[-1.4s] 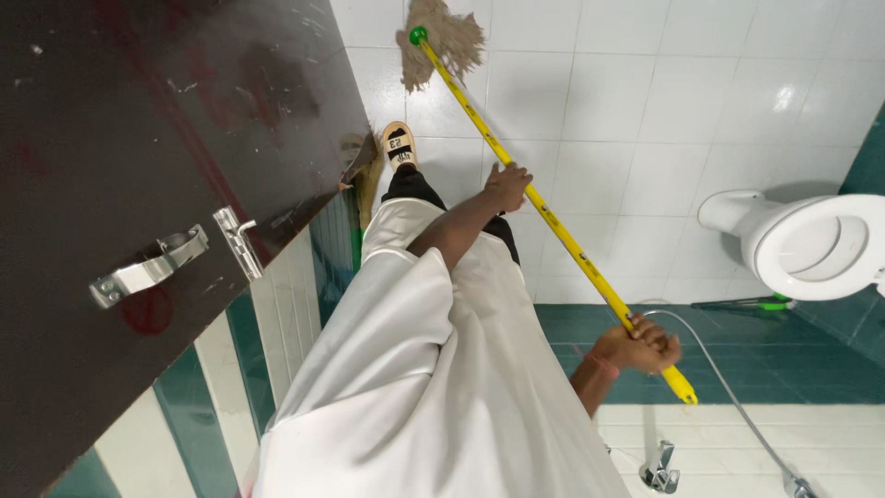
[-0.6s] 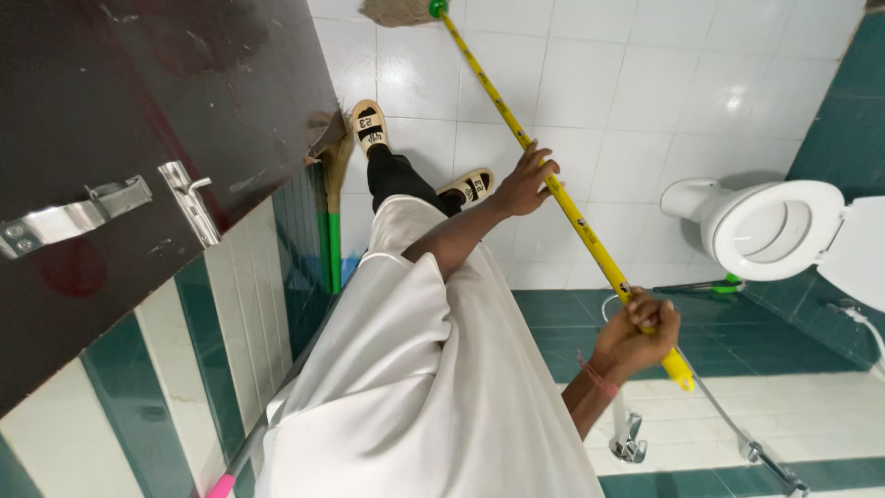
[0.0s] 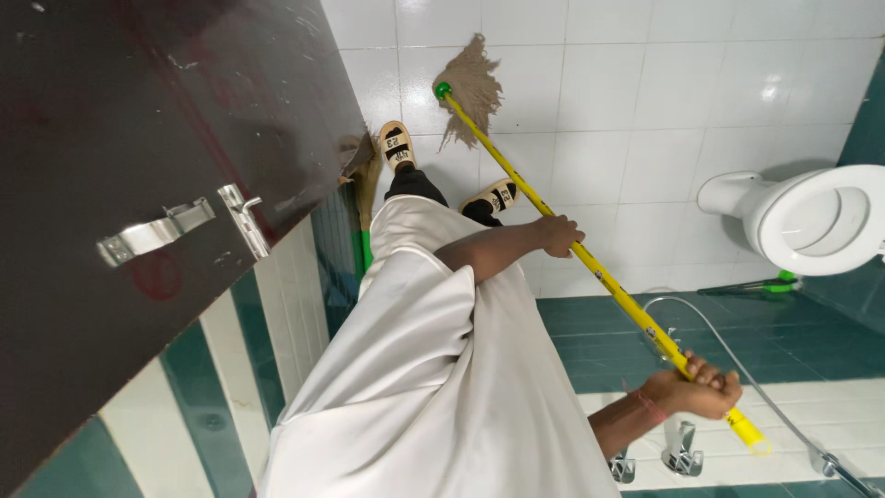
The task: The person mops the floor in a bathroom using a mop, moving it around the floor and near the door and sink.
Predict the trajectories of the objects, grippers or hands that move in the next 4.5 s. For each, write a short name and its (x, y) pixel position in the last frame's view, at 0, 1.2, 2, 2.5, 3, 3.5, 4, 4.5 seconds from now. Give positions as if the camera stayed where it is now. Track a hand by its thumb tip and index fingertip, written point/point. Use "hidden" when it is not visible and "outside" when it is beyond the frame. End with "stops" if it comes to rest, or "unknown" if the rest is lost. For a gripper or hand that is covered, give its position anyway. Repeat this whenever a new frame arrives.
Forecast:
yellow-handled string mop: (564, 235) (584, 187) (587, 278) (457, 131) (528, 187) (640, 276) (576, 238) (445, 154)
left hand: (570, 258)/(579, 241) (582, 194)/(585, 196) (584, 301)/(585, 291) (465, 147)/(468, 128) (533, 216)/(538, 178) (648, 299)/(660, 281) (577, 260)/(583, 240) (449, 167)/(449, 135)
right hand: (736, 376)/(717, 389) (697, 348)/(677, 357) (736, 475)/(709, 479) (600, 232)/(582, 246) (710, 282)/(697, 305) (853, 469)/(822, 480) (721, 405)/(700, 418) (559, 264)/(542, 285)

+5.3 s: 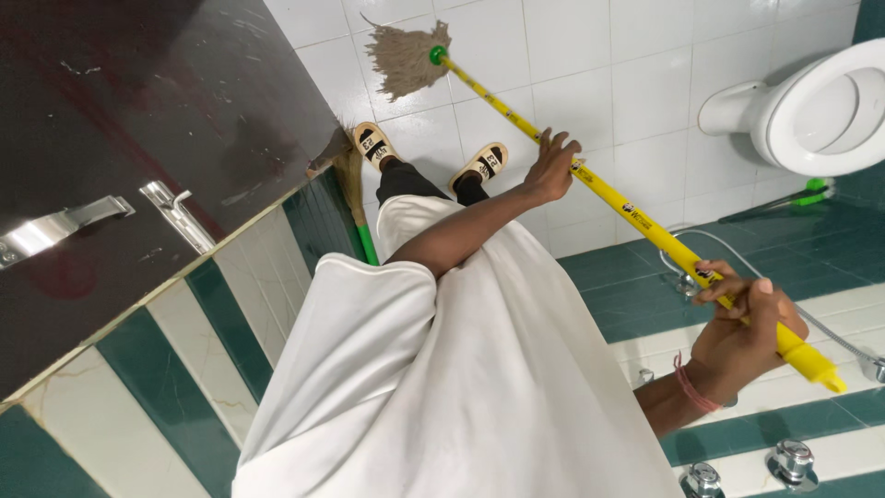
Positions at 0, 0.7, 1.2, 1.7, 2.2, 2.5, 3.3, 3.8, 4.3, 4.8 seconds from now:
yellow-handled string mop: (564, 159) (577, 204) (443, 130) (449, 131) (598, 170) (610, 146) (389, 101) (421, 127) (468, 108) (539, 112)
left hand: (561, 174)/(576, 150) (587, 225)/(587, 216) (450, 138)/(453, 131) (475, 142)/(463, 116) (607, 174)/(606, 155) (623, 157)/(623, 139) (423, 99)/(420, 87) (465, 127)/(449, 111) (505, 90)/(484, 89) (540, 94)/(526, 90)
right hand: (760, 286)/(730, 318) (778, 378)/(760, 387) (594, 209)/(576, 230) (631, 178)/(617, 204) (879, 261)/(846, 277) (821, 285)/(784, 300) (525, 180)/(512, 203) (635, 133)/(613, 163) outside outside

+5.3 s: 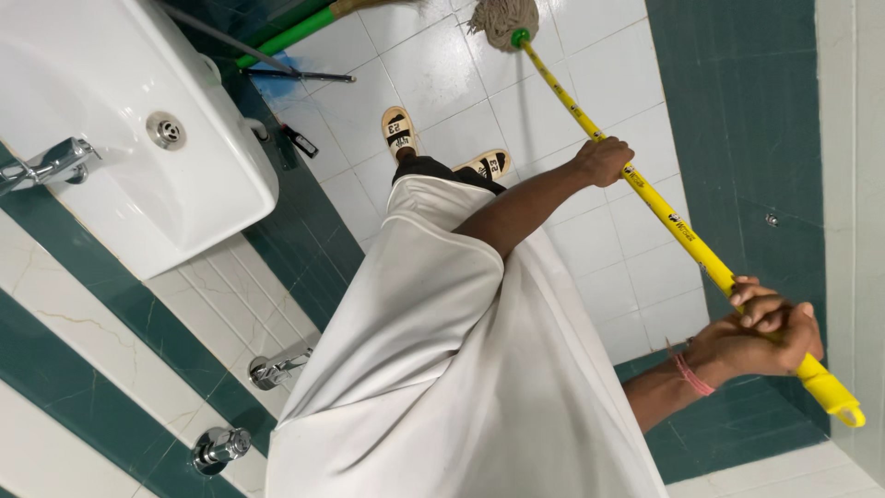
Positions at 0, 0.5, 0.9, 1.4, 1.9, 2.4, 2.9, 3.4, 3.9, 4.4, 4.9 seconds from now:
yellow-handled string mop: (613, 156) (469, 136) (395, 126) (469, 120) (494, 125) (449, 115) (417, 104) (564, 136) (570, 177) (525, 140) (572, 183)
left hand: (618, 175)/(619, 166) (488, 144)/(483, 134) (420, 127)/(421, 118) (507, 128)/(514, 125) (544, 160)/(542, 145) (486, 132)/(481, 124) (443, 120)/(445, 110) (576, 159)/(581, 156) (568, 202)/(572, 195) (511, 139)/(524, 121) outside
right hand: (805, 311)/(771, 333) (640, 197)/(622, 220) (536, 157)/(528, 185) (601, 225)/(576, 255) (614, 241)/(587, 273) (659, 152)/(635, 168) (584, 157)/(569, 184) (724, 304)/(687, 323) (722, 374)/(668, 386) (691, 282)/(650, 302) (676, 304)/(650, 322)

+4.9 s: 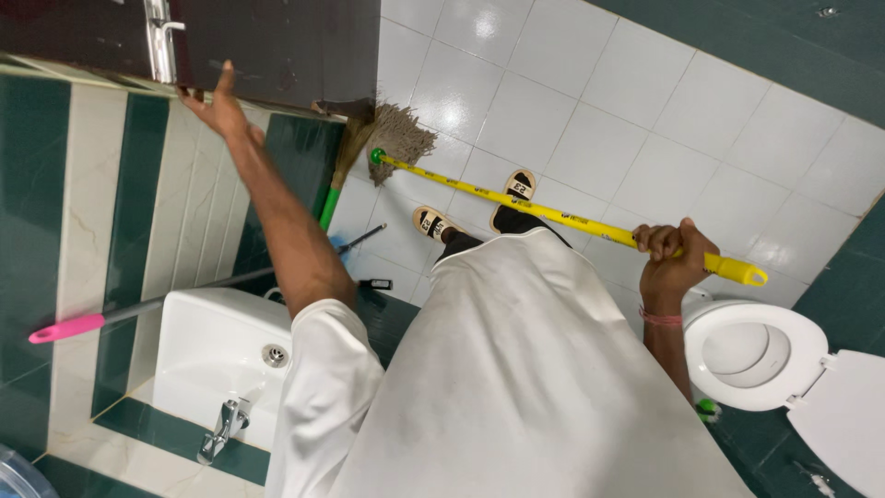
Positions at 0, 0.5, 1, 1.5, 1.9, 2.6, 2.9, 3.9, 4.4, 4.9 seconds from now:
yellow-handled string mop: (509, 202) (570, 200) (561, 207) (558, 196) (498, 146) (309, 150) (297, 110) (239, 35) (346, 116) (429, 197)
dark brown door with metal handle: (228, 48) (313, 38) (507, 41) outside outside stops
left hand: (229, 74)/(173, 78) (323, 78)/(294, 81) (466, 12)/(446, 30) outside/(535, 6) (525, 165)/(499, 136) (364, 106)/(351, 110) (322, 69)/(313, 81) outside/(243, 13) (349, 85)/(343, 107) (428, 164)/(432, 184)
right hand: (685, 224)/(675, 257) (708, 215)/(700, 248) (703, 227)/(694, 257) (700, 201)/(689, 234) (641, 91)/(636, 135) outside/(311, 9) outside outside outside (241, 129)/(261, 108)

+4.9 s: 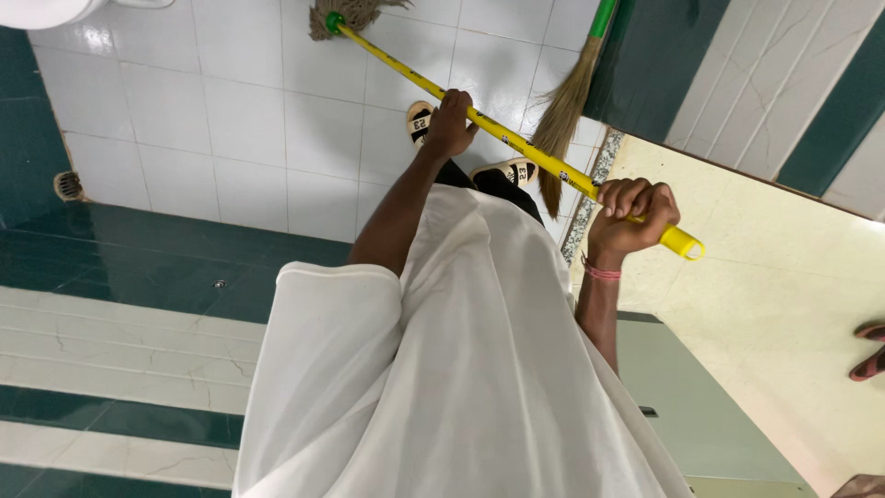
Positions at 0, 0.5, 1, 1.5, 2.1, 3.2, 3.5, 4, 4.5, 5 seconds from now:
yellow-handled string mop: (467, 112) (598, 168) (667, 238) (598, 193) (632, 155) (570, 205) (596, 180) (599, 131) (523, 57) (359, 21)
left hand: (479, 127)/(471, 106) (601, 171)/(607, 154) (671, 259)/(674, 233) (602, 196)/(601, 183) (634, 153)/(638, 141) (601, 193)/(598, 179) (623, 169)/(620, 160) (595, 138)/(596, 127) (525, 67)/(529, 57) (384, 44)/(379, 26)
right hand: (672, 195)/(644, 216) (881, 298)/(840, 314) outside outside/(869, 279) outside/(841, 327) outside outside/(857, 368) (748, 299)/(725, 292) (637, 214)/(617, 224) (462, 119)/(451, 128)

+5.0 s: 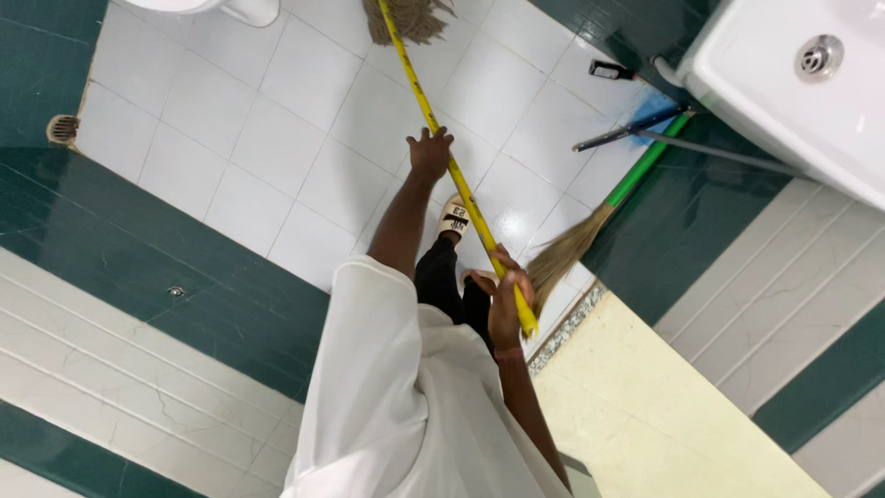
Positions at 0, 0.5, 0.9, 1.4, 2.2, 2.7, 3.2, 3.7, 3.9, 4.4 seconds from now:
yellow-handled string mop: (440, 142) (437, 158) (516, 198) (578, 337) (587, 415) (611, 454) (598, 452) (598, 440) (572, 437) (511, 444)
left hand: (444, 156)/(446, 141) (450, 157)/(447, 148) (516, 207)/(521, 204) (568, 363)/(574, 342) (576, 398)/(577, 386) (608, 397)/(609, 383) (609, 405)/(612, 396) (608, 409)/(613, 394) (585, 414)/(588, 406) (532, 410)/(521, 388)
right hand: (509, 274)/(495, 275) (520, 282)/(511, 283) (560, 371)/(545, 377) outside outside outside outside outside outside outside

